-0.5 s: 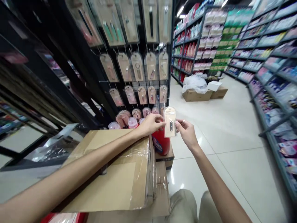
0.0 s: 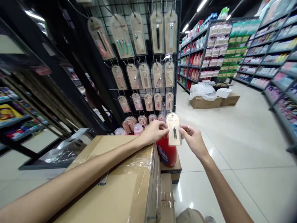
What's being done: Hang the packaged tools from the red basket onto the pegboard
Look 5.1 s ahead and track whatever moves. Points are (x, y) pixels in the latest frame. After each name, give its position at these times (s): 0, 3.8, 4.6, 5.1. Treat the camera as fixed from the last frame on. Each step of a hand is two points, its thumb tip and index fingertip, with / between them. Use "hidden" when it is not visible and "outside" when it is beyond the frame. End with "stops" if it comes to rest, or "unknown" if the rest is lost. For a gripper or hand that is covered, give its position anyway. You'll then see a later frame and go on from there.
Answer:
pink manicure set with blue file: hidden outside (145, 150) (161, 175)
left hand: (170, 130)/(170, 132) outside (133, 166)/(136, 168) (133, 182)/(137, 183)
right hand: (179, 128)/(178, 128) outside/(65, 203) (156, 159)/(153, 149) (176, 183)/(171, 174)

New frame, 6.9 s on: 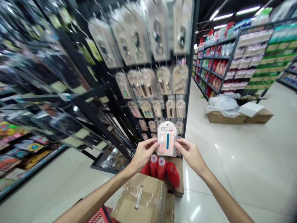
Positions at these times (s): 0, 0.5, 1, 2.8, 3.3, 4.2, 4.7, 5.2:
pink manicure set with blue file: (167, 139) (128, 119) (129, 116) hidden hidden (134, 112) (134, 112) hidden
pink manicure set with blue file: hidden hidden hidden outside outside outside (95, 131) (124, 123)
left hand: (160, 143)/(161, 139) (114, 122)/(117, 119) (119, 119)/(118, 116) outside unknown
right hand: (176, 143)/(174, 142) (121, 116)/(128, 119) (120, 118)/(125, 119) unknown

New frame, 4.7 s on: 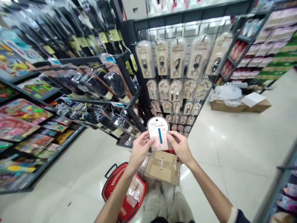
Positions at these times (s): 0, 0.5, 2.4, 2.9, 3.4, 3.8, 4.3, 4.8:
pink manicure set with blue file: (159, 134) (155, 119) hidden hidden hidden (155, 108) stops
silver nail clipper pack: hidden hidden hidden hidden (127, 183) (135, 189) (180, 169) (178, 157)
right hand: (167, 135)/(165, 133) (158, 119)/(158, 120) (163, 168)/(166, 170) unknown

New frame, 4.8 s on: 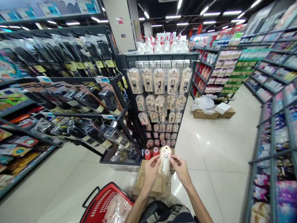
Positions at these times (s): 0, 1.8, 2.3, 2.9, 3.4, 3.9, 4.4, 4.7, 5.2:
pink nail clipper pack: hidden hidden hidden hidden (110, 210) (140, 179) (157, 129) (148, 133) (146, 163)
right hand: (171, 159)/(170, 158) (170, 183)/(170, 185) unknown

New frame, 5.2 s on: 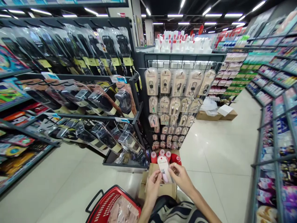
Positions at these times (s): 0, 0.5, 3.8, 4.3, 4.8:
small pink tool pack: hidden hidden (127, 211) (186, 162) (196, 128)
left hand: (162, 173)/(163, 171) (163, 171)/(163, 170) (133, 200)/(138, 201) (177, 163)/(179, 162) (192, 126)/(190, 126)
right hand: (169, 168)/(168, 170) (170, 170)/(168, 171) (146, 186)/(147, 186) (191, 158)/(188, 158) (203, 126)/(200, 124)

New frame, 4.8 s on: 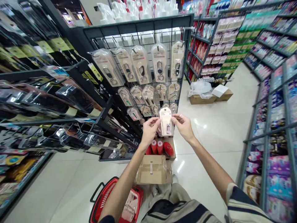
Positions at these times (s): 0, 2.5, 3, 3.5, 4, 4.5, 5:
black keychain pack: hidden hidden hidden (104, 200) (162, 164) (147, 145) (108, 97)
left hand: (161, 121)/(161, 120) (124, 208)/(123, 208) unknown

